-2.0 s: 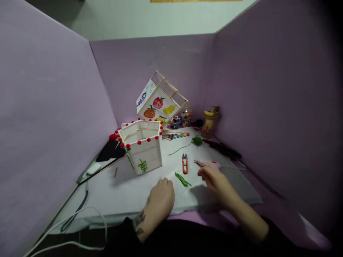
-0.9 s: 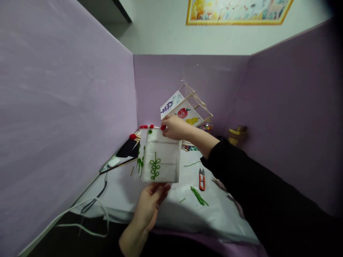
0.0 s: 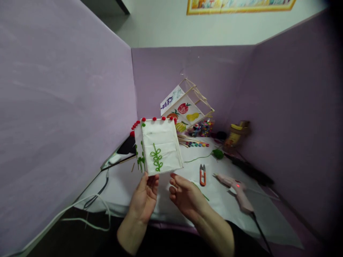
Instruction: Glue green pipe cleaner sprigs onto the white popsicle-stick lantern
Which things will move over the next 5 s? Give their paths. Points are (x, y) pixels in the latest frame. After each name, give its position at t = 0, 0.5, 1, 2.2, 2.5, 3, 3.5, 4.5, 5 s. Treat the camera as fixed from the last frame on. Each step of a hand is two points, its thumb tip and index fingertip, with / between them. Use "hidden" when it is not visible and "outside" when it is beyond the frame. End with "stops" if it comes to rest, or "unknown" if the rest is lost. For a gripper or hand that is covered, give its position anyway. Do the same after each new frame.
white stick lantern with red pom-poms: (159, 146) (160, 152) (159, 153) (158, 155) (156, 153) (157, 152) (165, 150) (164, 153) (164, 153)
left hand: (148, 175)/(149, 172) (149, 183)/(159, 177) (149, 182)/(158, 177) (153, 184)/(159, 178) (150, 181)/(155, 175) (152, 179)/(158, 175) (158, 177)/(162, 176) (197, 185)/(199, 178) (194, 188)/(197, 189)
right hand: (176, 173)/(176, 175) (178, 172)/(177, 174) (187, 189)/(183, 189) (211, 195)/(209, 196) (210, 189)/(208, 193) (205, 188)/(204, 189) (204, 181)/(203, 185) (221, 174)/(222, 175) (204, 185)/(203, 185)

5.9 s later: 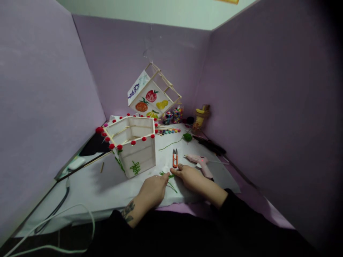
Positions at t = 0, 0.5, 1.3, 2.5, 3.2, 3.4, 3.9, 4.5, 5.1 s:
left hand: (166, 181)/(169, 174) (165, 178)/(168, 173) (154, 175)/(159, 174) (155, 177)/(157, 179) (144, 173)/(147, 174) (145, 174)/(148, 174) unknown
right hand: (180, 175)/(169, 170) (188, 183)/(178, 180) (242, 199)/(242, 198) (180, 176)/(171, 174) (164, 167)/(161, 170) (167, 161)/(165, 165) (160, 168)/(160, 170) (183, 151)/(187, 154) (273, 152)/(277, 163)

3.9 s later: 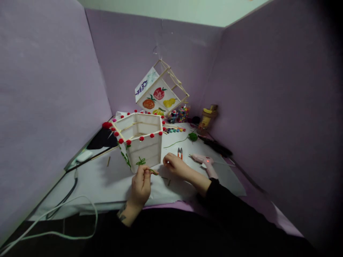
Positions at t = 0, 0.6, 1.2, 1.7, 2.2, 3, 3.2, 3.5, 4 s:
orange thread snips: (180, 154) (180, 154) (180, 154) (180, 154) (180, 154) (180, 161) (189, 151) (185, 166) (176, 170)
short green pipe cleaner sprig: hidden hidden hidden (173, 168) (164, 173) (164, 163) (166, 161) (167, 155) (170, 159)
right hand: (165, 165)/(165, 167) (191, 150)/(194, 153) (289, 155)/(292, 167) (233, 168)/(235, 166) (175, 165)/(174, 161) (182, 163)/(183, 166) (189, 153)/(187, 156) (185, 162)/(178, 166) (176, 165)/(169, 174)

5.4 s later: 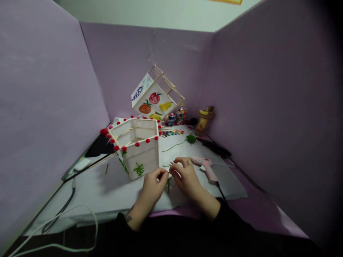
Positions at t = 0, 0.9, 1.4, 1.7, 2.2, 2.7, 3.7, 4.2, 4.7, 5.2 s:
white stick lantern with red pom-poms: (136, 148) (136, 150) (131, 147) (126, 146) (124, 146) (125, 146) (128, 146) (130, 147) (128, 146) (133, 142)
pink hot glue gun: (205, 166) (205, 166) (205, 166) (205, 166) (205, 166) (205, 166) (205, 166) (205, 166) (204, 166) (206, 153)
short green pipe cleaner sprig: (169, 172) (140, 152) (163, 171) (174, 180) (172, 177) stops
left hand: (168, 173)/(170, 174) (145, 190)/(145, 182) (144, 172)/(141, 170) (139, 170)/(136, 169) (139, 170)/(136, 170) (139, 170)/(136, 170) (141, 171)/(138, 169) (142, 172)/(140, 168) (143, 170)/(140, 166) (146, 166)/(143, 161)
right hand: (173, 170)/(169, 171) (142, 146)/(143, 149) (151, 140)/(151, 143) (180, 176)/(178, 180) (178, 177)/(175, 176) (179, 176)/(175, 178) (174, 159)/(171, 157) (177, 173)/(174, 173) (201, 172)/(209, 174) (204, 166)/(205, 162)

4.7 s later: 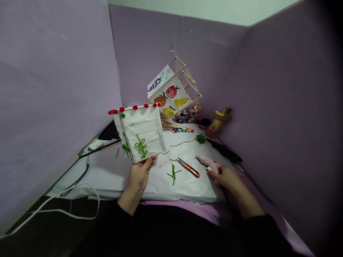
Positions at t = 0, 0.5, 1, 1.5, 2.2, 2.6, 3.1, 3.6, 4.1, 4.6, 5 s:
white stick lantern with red pom-poms: (140, 133) (146, 130) (150, 132) (153, 131) (149, 131) (147, 131) (146, 132) (147, 133) (148, 133) (148, 133) (142, 131)
pink hot glue gun: (211, 165) (219, 152) (193, 155) (192, 164) (178, 164) (177, 163) (176, 163) (176, 165) (178, 167) (201, 158) (211, 154)
left hand: (153, 158)/(150, 155) (157, 155)/(153, 150) (142, 154)/(154, 150) (146, 155)/(153, 153) (143, 160)/(144, 155) (143, 160)/(144, 156) (142, 161)/(144, 156) (144, 161)/(144, 155) (146, 161)/(145, 157) (146, 160)/(145, 159) (136, 157)/(136, 156)
right hand: (207, 171)/(214, 174) (215, 164)/(215, 161) (192, 162)/(188, 162) (181, 172)/(179, 168) (171, 173)/(171, 173) (170, 171)/(171, 175) (170, 172)/(171, 176) (172, 175)/(168, 169) (176, 176)/(170, 164) unknown

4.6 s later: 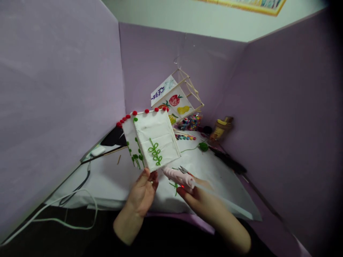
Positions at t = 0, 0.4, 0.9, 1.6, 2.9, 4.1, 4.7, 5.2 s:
white stick lantern with red pom-poms: (152, 141) (147, 138) (144, 135) (149, 137) (152, 140) stops
pink hot glue gun: (206, 168) (216, 163) (209, 169) stops
short green pipe cleaner sprig: (183, 181) (183, 181) (183, 181) (171, 180) (159, 162) (162, 161) (161, 162) (163, 164)
left hand: (150, 168)/(148, 167) (140, 165)/(140, 164) (141, 162)/(142, 162) (145, 165)/(146, 165) (149, 167)/(148, 167) (148, 167)/(148, 168) stops

